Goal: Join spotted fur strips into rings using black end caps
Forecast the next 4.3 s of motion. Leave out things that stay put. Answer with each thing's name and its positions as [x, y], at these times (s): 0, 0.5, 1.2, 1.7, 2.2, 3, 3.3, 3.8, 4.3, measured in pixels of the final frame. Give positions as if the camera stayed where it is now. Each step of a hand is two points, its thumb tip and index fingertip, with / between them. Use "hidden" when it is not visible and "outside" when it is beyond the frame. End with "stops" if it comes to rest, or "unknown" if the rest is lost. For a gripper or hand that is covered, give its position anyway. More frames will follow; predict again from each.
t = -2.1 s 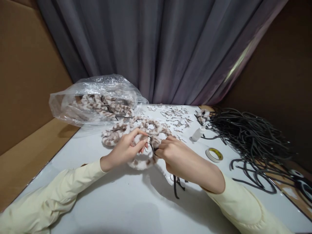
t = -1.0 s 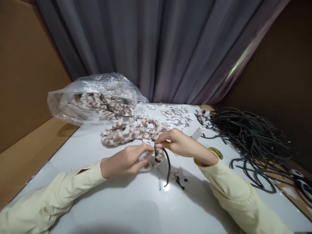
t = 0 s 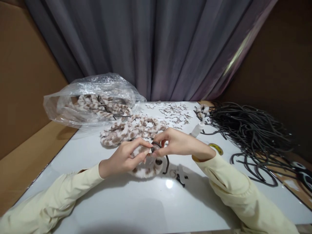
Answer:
spotted fur ring: [148, 166] [146, 160] [144, 166] [145, 164] [143, 169] [146, 175] stops
black cord piece: [166, 157] [165, 149] [160, 172] [190, 128] [167, 148] [163, 153] [162, 154] [165, 145] [158, 155]
left hand: [146, 151]/[151, 148] [150, 145]/[148, 140] [148, 144]/[149, 144] [144, 148]/[145, 144] [149, 153]/[147, 150] [152, 153]/[150, 153] [151, 154]/[149, 152] [152, 151]/[151, 154] [153, 152]/[152, 154]
right hand: [154, 154]/[156, 154] [152, 152]/[155, 148] [155, 146]/[157, 144] [205, 99]/[202, 95] [152, 147]/[149, 141] [153, 158]/[149, 151] [153, 157]/[149, 155] [159, 146]/[154, 147] [158, 152]/[155, 157]

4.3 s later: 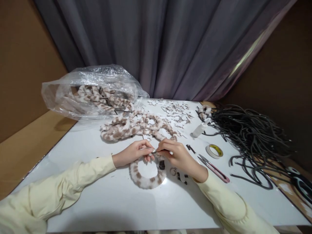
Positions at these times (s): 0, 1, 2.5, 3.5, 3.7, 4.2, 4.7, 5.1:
black cord piece: [160, 153] [161, 150] [163, 149] [162, 149] [159, 149] [159, 150] [164, 145] [185, 143]
left hand: [156, 149]/[154, 152] [155, 155]/[149, 154] [156, 149]/[156, 149] [158, 154]/[154, 152] [158, 154]/[153, 151] [157, 153]/[153, 150] [155, 163]/[158, 153] [155, 159]/[156, 156]
right hand: [160, 150]/[157, 155] [156, 153]/[154, 151] [158, 150]/[158, 152] [160, 150]/[156, 151] [163, 148]/[157, 151] [165, 149]/[158, 153] [163, 147]/[153, 148] [161, 148]/[152, 146]

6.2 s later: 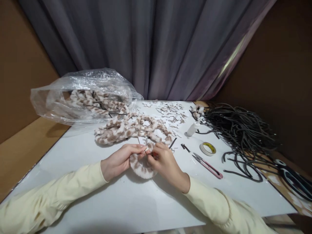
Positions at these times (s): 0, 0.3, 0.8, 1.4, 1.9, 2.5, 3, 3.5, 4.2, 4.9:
spotted fur ring: [143, 163] [143, 163] [145, 167] [150, 183] [148, 179] [147, 171] [146, 173] [146, 169] [140, 160] [145, 155]
black cord piece: [172, 144] [172, 144] [153, 157] [160, 165] [159, 163] [154, 135] [153, 136] [153, 135] [150, 148] [149, 156]
left hand: [149, 148]/[147, 151] [149, 149]/[146, 149] [138, 157]/[144, 163] [144, 168]/[154, 172] [148, 167]/[154, 167] [151, 152]/[151, 152] [152, 154]/[151, 153] [151, 150]/[150, 150] [148, 144]/[147, 146] [140, 156]/[150, 152]
right hand: [149, 154]/[151, 160] [151, 152]/[153, 159] [151, 160]/[155, 170] [158, 155]/[161, 163] [157, 151]/[157, 157] [157, 148]/[154, 147] [154, 156]/[152, 160] [154, 151]/[150, 150] [147, 150]/[145, 159] [151, 158]/[155, 169]

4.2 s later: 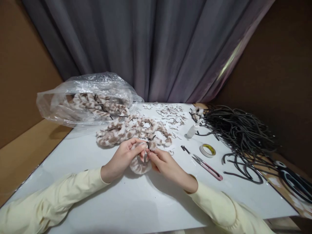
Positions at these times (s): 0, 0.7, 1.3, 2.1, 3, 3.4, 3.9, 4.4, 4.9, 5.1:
spotted fur ring: [141, 161] [146, 156] [148, 153] [149, 166] [141, 156] [140, 158] [147, 151] [149, 150] [148, 156] [149, 159]
black cord piece: [150, 150] [150, 157] [150, 159] [153, 149] [147, 146] [146, 141] [146, 144] [147, 160] [149, 155] [150, 156]
left hand: [148, 145]/[147, 148] [141, 158]/[150, 154] [145, 156]/[148, 157] [148, 162]/[155, 160] [147, 143]/[146, 148] [147, 144]/[145, 147] [144, 156]/[150, 152] [142, 153]/[150, 150] [148, 154]/[150, 154] [150, 155]/[150, 154]
right hand: [148, 152]/[146, 160] [151, 159]/[155, 170] [168, 170]/[161, 171] [163, 151]/[148, 141] [149, 155]/[146, 162] [146, 154]/[144, 161] [146, 153]/[151, 164] [150, 159]/[152, 170] [159, 155]/[154, 155] [160, 154]/[154, 156]

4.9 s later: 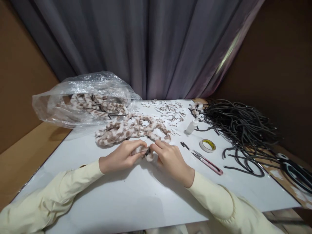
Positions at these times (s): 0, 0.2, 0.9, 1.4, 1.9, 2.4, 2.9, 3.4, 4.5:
spotted fur ring: [146, 154] [148, 156] [146, 155] [148, 157] [139, 158] [140, 159] [140, 160] [139, 162] [138, 159]
black cord piece: [147, 152] [148, 154] [152, 147] [150, 144] [146, 145] [155, 148] [155, 148] [157, 152] [155, 149]
left hand: [146, 151]/[148, 151] [147, 152]/[148, 152] [144, 156]/[154, 150] [148, 156]/[151, 153] [146, 142]/[142, 149] [146, 142]/[139, 151] [146, 144]/[141, 152] [148, 145]/[148, 150] [143, 143]/[139, 147]
right hand: [158, 152]/[152, 152] [158, 151]/[153, 153] [155, 144]/[155, 147] [155, 145]/[150, 140] [151, 151]/[148, 154] [154, 158]/[156, 165] [155, 158]/[152, 162] [153, 164]/[155, 174] [148, 156]/[144, 150]

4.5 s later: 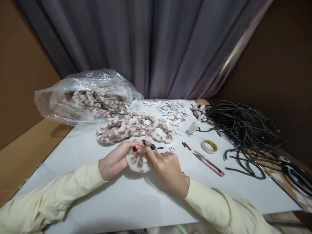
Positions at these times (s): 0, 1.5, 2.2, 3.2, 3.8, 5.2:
spotted fur ring: [140, 158] [146, 155] [145, 150] [146, 153] [145, 152] [128, 165]
black cord piece: [157, 148] [153, 153] [148, 153] [144, 141] [144, 139] [143, 146]
left hand: [145, 142]/[142, 146] [144, 156]/[150, 151] [143, 153]/[150, 151] [149, 152]/[149, 149] [149, 149]/[149, 148] [142, 155]/[144, 154]
right hand: [150, 156]/[146, 149] [147, 159]/[153, 169] [157, 160]/[158, 166] [153, 152]/[150, 151] [156, 147]/[146, 137] [150, 160]/[145, 156]

